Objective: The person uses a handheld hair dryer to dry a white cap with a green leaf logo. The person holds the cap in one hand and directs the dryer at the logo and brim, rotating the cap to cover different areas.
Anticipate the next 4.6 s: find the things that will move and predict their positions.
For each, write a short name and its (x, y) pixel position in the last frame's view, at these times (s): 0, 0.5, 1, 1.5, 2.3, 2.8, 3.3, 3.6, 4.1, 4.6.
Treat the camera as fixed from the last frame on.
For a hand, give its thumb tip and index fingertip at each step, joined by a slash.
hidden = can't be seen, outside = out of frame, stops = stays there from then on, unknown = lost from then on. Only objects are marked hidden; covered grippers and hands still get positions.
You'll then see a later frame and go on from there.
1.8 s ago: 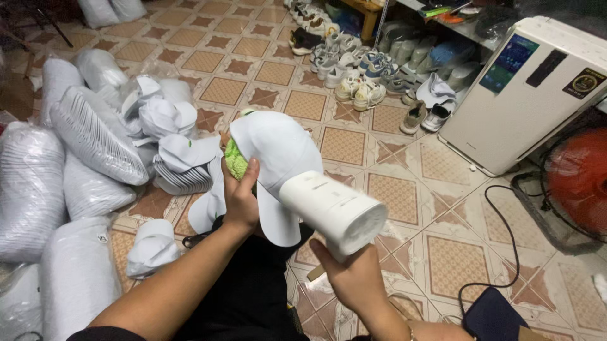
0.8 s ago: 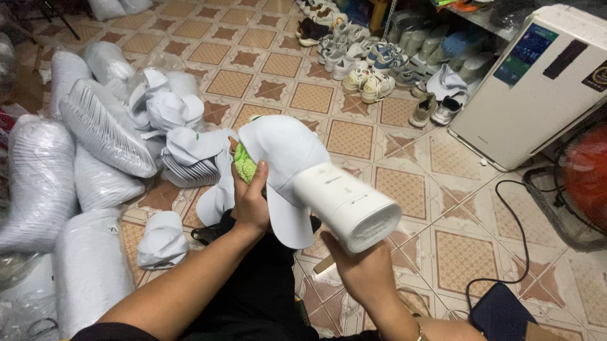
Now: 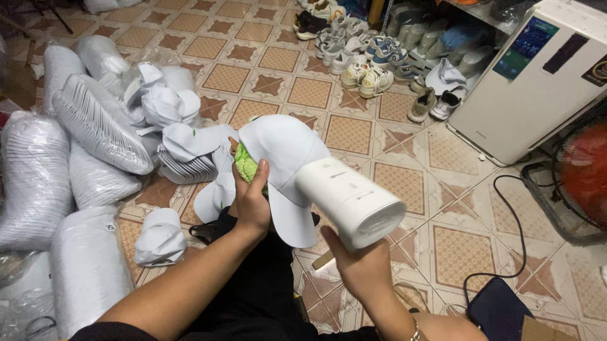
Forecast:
white cap with green leaf logo: (283, 164) (284, 165) (284, 163) (284, 164) (286, 160) (296, 163) (288, 106) (301, 17) outside outside
white handheld dryer: (351, 204) (353, 204) (354, 202) (419, 199) (376, 202) (394, 200) (546, 67) outside hidden hidden
green cloth pad: (245, 164) (245, 163) (247, 161) (237, 154) (234, 150) (245, 149) (224, 83) outside outside outside
left hand: (262, 163)/(256, 150) (261, 163)/(257, 150) (263, 162)/(257, 148) (250, 147)/(282, 141) (246, 143)/(282, 138) (258, 145)/(289, 142) (230, 84)/(263, 84) outside outside outside
right hand: (324, 231)/(333, 213) (325, 233)/(332, 215) (327, 232)/(334, 212) (376, 227)/(380, 232) (357, 243)/(357, 243) (365, 240)/(364, 236) (509, 131)/(491, 142) outside unknown

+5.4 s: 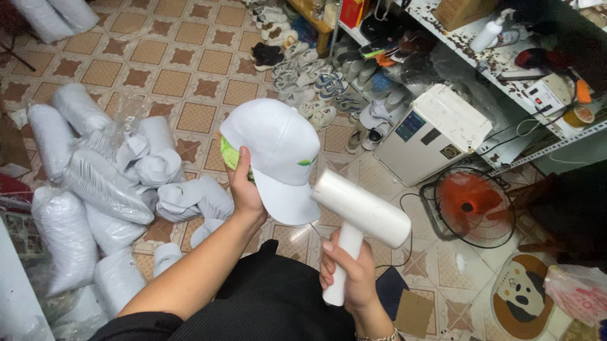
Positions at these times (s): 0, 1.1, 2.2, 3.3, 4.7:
white cap with green leaf logo: (273, 153) (264, 157) (257, 154) (259, 157) (264, 148)
white handheld dryer: (358, 214) (315, 204) (315, 210) (318, 218) (313, 210)
green cloth pad: (230, 154) (230, 179) (224, 179) (224, 182) (228, 174)
left hand: (243, 149)/(249, 133) (244, 173)/(238, 159) (238, 175)/(234, 159) (240, 180)/(237, 159) (236, 167)/(261, 149)
right hand: (327, 243)/(333, 248) (291, 226)/(298, 209) (292, 236)/(299, 224) (294, 245)/(302, 225) (291, 239)/(297, 221)

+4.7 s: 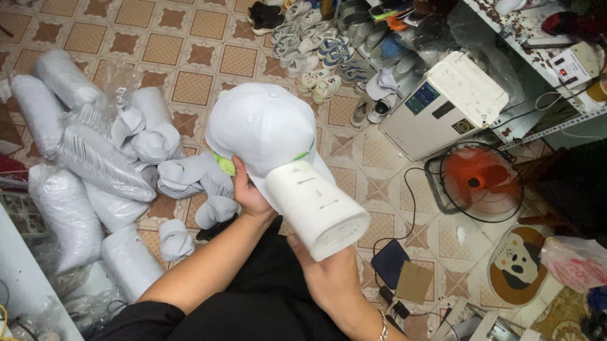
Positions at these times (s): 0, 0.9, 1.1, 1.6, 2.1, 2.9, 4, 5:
white cap with green leaf logo: (263, 135) (274, 164) (281, 173) (274, 176) (260, 184) (279, 195) (288, 213) (303, 228)
white handheld dryer: (316, 208) (348, 213) (362, 196) (365, 203) (384, 212) (388, 214) (380, 216) (366, 223)
green cloth pad: (225, 165) hidden hidden hidden (304, 127) (326, 143) (277, 172) (308, 188)
left hand: (233, 158)/(260, 136) (240, 158)/(264, 149) (250, 163)/(274, 158) (247, 163)/(269, 155) (263, 168)/(284, 168) (254, 170)/(273, 172) (279, 186)/(300, 162) (316, 202)/(316, 190)
right hand: (293, 240)/(299, 220) (327, 246)/(333, 237) (333, 225)/(338, 217) (336, 235)/(340, 229) (361, 239)/(365, 234) (370, 242)/(371, 239) (363, 247)/(368, 243) (356, 254)/(372, 240)

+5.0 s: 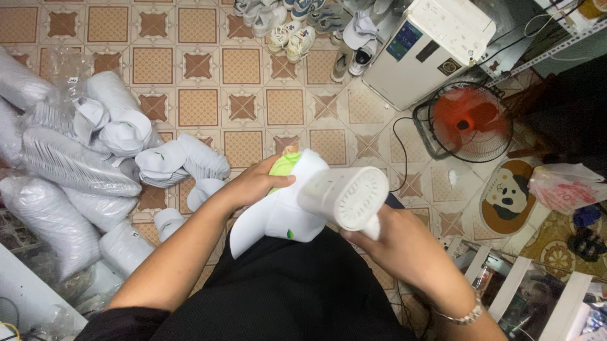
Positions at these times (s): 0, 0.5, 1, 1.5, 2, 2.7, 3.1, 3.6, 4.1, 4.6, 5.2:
white cap with green leaf logo: (285, 208) (286, 210) (285, 213) (290, 212) (288, 215) (289, 202) (280, 181) (284, 163) (275, 118) (287, 146) (281, 161)
white handheld dryer: (346, 197) (346, 198) (341, 198) (353, 192) (347, 177) (384, 192) (373, 196) (375, 200) (326, 209) (387, 185) (366, 210)
green cloth pad: (284, 166) (290, 166) (294, 170) (297, 169) (297, 170) (280, 166) (255, 145) (239, 147) (228, 141) (265, 116) (301, 91)
left hand: (294, 180)/(293, 166) (298, 183)/(294, 165) (300, 184)/(299, 169) (302, 181)/(302, 168) (301, 183)/(304, 171) (288, 178)/(292, 162) (258, 152)/(279, 155) (244, 144)/(275, 138) (235, 137)/(269, 117) (244, 139)/(274, 131) (247, 152)/(273, 143)
right hand: (339, 233)/(355, 213) (342, 237)/(363, 219) (337, 237)/(355, 220) (351, 233)/(368, 218) (342, 220)/(359, 203) (376, 227)/(391, 215) (346, 223)/(356, 218) (339, 227)/(350, 217) (302, 238)/(307, 215) (356, 217)/(360, 211) (345, 241)/(351, 215)

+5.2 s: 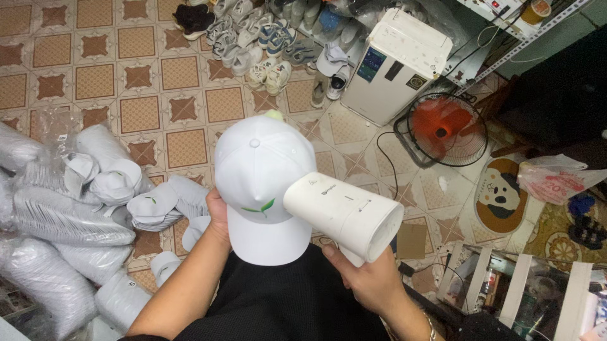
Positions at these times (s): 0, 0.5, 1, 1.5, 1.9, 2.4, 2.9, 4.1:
white cap with green leaf logo: (264, 182) (253, 199) (257, 205) (261, 218) (275, 201) (274, 174) (277, 176) (280, 188)
white handheld dryer: (343, 216) (355, 210) (364, 198) (366, 203) (374, 221) (358, 218) (344, 227) (337, 233)
green cloth pad: (273, 115) (281, 133) (291, 139) (298, 153) (294, 133) hidden hidden hidden
left hand: (229, 178)/(254, 167) (219, 177)/(249, 160) (241, 169)/(273, 157) (250, 175)/(278, 165) (237, 190)/(260, 179) (231, 167)/(256, 155) (234, 168)/(259, 156) (262, 183)/(272, 177)
right hand: (327, 249)/(331, 223) (341, 244)/(347, 240) (349, 232)/(349, 228) (355, 237)/(356, 225) (356, 251)/(358, 253) (334, 250)/(340, 243) (324, 255)/(334, 235) (335, 240)/(341, 239)

